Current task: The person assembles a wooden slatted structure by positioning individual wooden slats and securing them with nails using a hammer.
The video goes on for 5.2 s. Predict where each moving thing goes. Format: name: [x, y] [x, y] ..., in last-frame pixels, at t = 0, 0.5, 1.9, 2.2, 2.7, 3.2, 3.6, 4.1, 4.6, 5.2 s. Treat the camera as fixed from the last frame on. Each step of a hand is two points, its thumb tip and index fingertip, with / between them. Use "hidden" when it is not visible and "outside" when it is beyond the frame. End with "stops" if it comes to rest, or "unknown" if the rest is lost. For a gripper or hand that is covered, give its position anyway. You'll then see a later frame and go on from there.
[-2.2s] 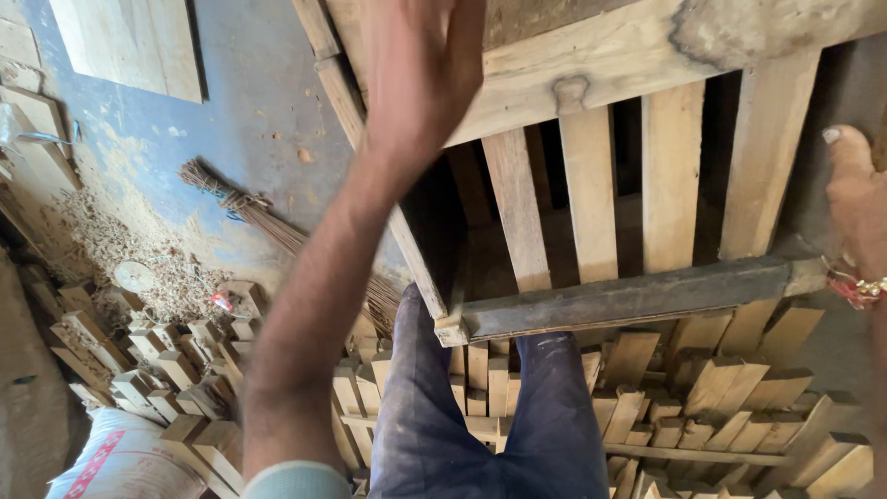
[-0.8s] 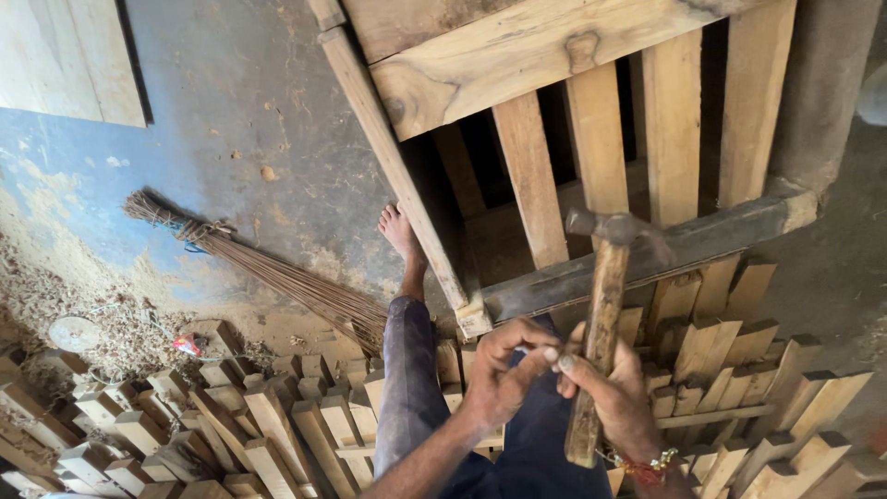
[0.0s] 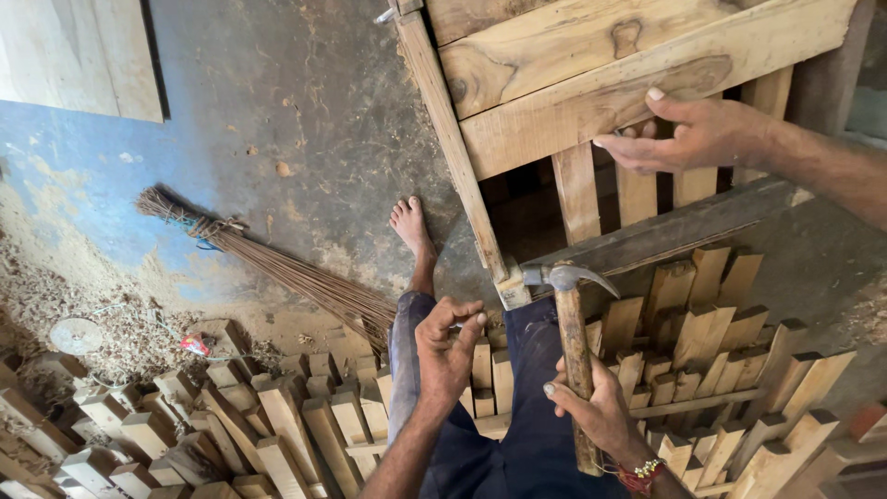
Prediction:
small metal nails: [478, 313] [486, 307] [519, 286] [515, 281] [512, 282] [473, 298] [461, 300] [462, 303] [469, 301] [475, 298]
left hand: [482, 317]/[479, 309] [486, 313]/[484, 303] [517, 293]/[522, 281] [517, 288]/[519, 279] [511, 289]/[513, 279] [473, 301]/[471, 297] [463, 305]/[459, 300] [462, 308]/[457, 301] [467, 305]/[465, 297] [474, 302]/[466, 295]
right hand: [551, 388]/[557, 368] [552, 390]/[558, 373] [554, 387]/[558, 369] [554, 388]/[558, 371] [554, 386]/[557, 367] [549, 379]/[561, 360] [548, 379]/[559, 364] [548, 381]/[561, 353] stops

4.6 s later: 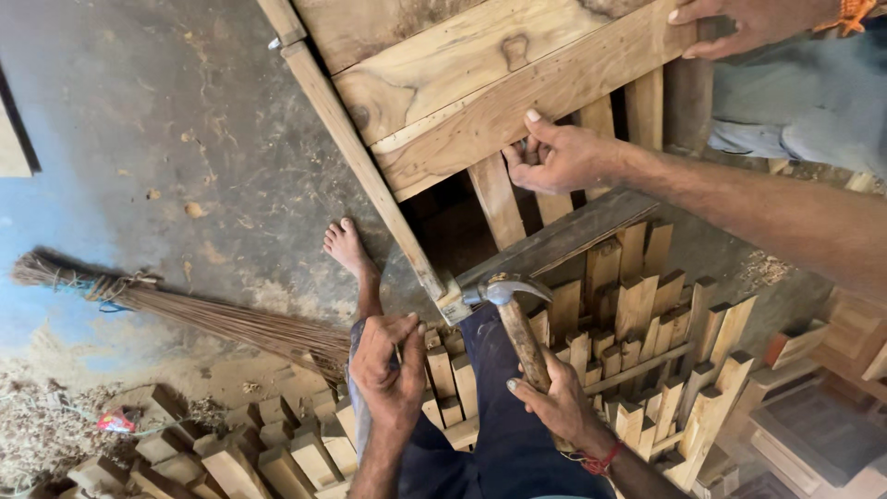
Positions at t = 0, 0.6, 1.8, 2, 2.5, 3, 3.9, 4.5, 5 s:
claw hammer with wooden handle: [521, 340] [520, 342] [520, 338] [531, 336] [593, 249] [544, 128] [620, 200] [618, 140] [579, 119]
wide wooden slat with pale edge: [534, 100] [534, 100] [534, 100] [534, 100] [534, 100] [537, 99] [556, 88] stops
small metal nails: [419, 322] [424, 317] [488, 98] [491, 97] hidden hidden [518, 59] [512, 55] [510, 56]
left hand: [418, 325]/[413, 319] [424, 321]/[415, 315] [482, 111]/[487, 101] [485, 110]/[489, 98] [477, 144]/[479, 121] [446, 158]/[431, 95] [507, 72]/[522, 49] [504, 65]/[499, 21] [504, 67]/[494, 12]
right hand: [512, 382]/[518, 351] [511, 385]/[518, 348] [515, 380]/[518, 357] [527, 376]/[528, 353] [589, 287]/[598, 259] [556, 168]/[556, 131] [606, 241]/[632, 192] [601, 181]/[627, 140] [590, 161]/[605, 121]

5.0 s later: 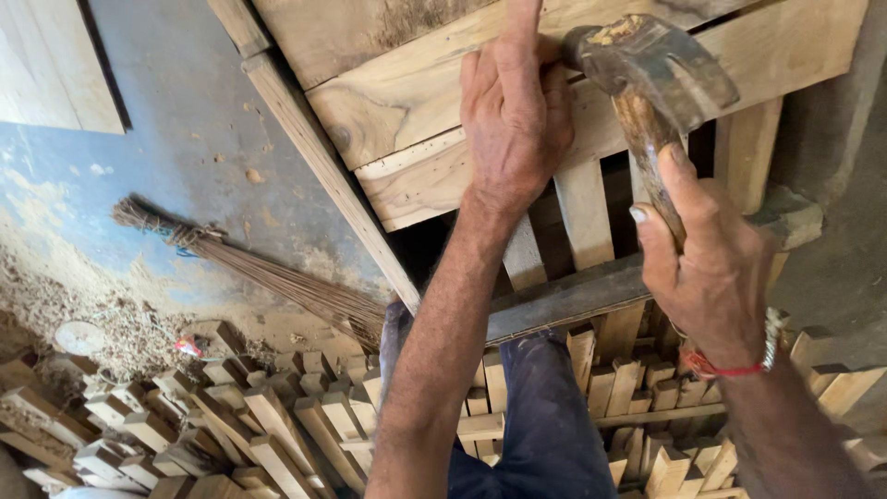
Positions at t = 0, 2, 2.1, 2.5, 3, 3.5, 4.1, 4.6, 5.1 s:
claw hammer with wooden handle: [654, 152] [767, 251] [763, 255] [719, 185] [661, 136] [782, 180] [717, 135] [709, 140] [803, 166]
wide wooden slat with pale edge: [603, 122] hidden [266, 9] stops
right hand: [659, 213]/[693, 167] [717, 303]/[796, 252] [713, 301]/[793, 251] [675, 261]/[753, 214] [660, 215]/[702, 169] [721, 259]/[716, 247] [666, 207]/[680, 174] [665, 208]/[693, 173] [684, 218]/[696, 205]

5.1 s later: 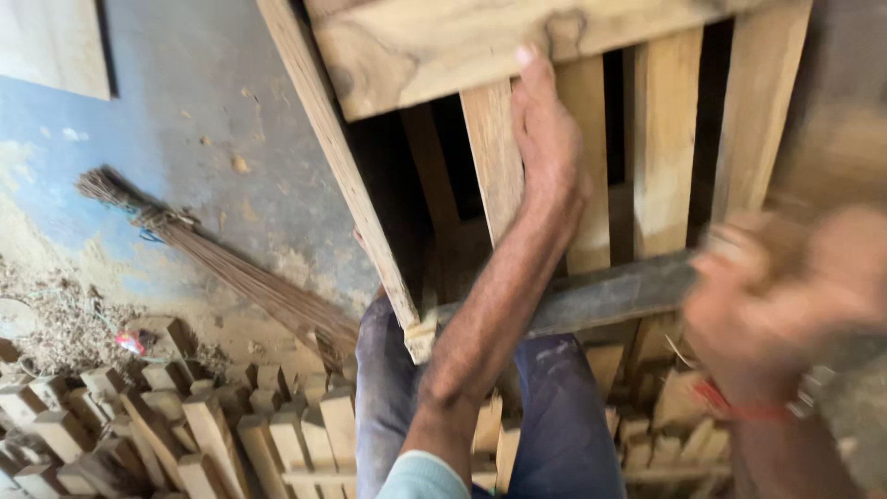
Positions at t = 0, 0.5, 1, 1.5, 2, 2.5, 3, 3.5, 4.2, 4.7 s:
claw hammer with wooden handle: [832, 173] [662, 110] [732, 148] [664, 257] [599, 337] [618, 354] [583, 382] [610, 465] [590, 371] [602, 407]
wide wooden slat with pale edge: outside outside outside outside [484, 33] [616, 92] [613, 104] [633, 41] stops
left hand: [529, 56]/[554, 63] [524, 62]/[556, 50] [547, 51]/[568, 79] [515, 214]/[499, 148] unknown
right hand: [704, 224]/[718, 211] [680, 190]/[714, 118] [682, 224]/[755, 151] [637, 320]/[697, 252] [578, 395]/[609, 331] [590, 399]/[628, 342] [568, 424]/[602, 376] [587, 467]/[604, 455] [571, 392]/[592, 360] [571, 410]/[585, 399]

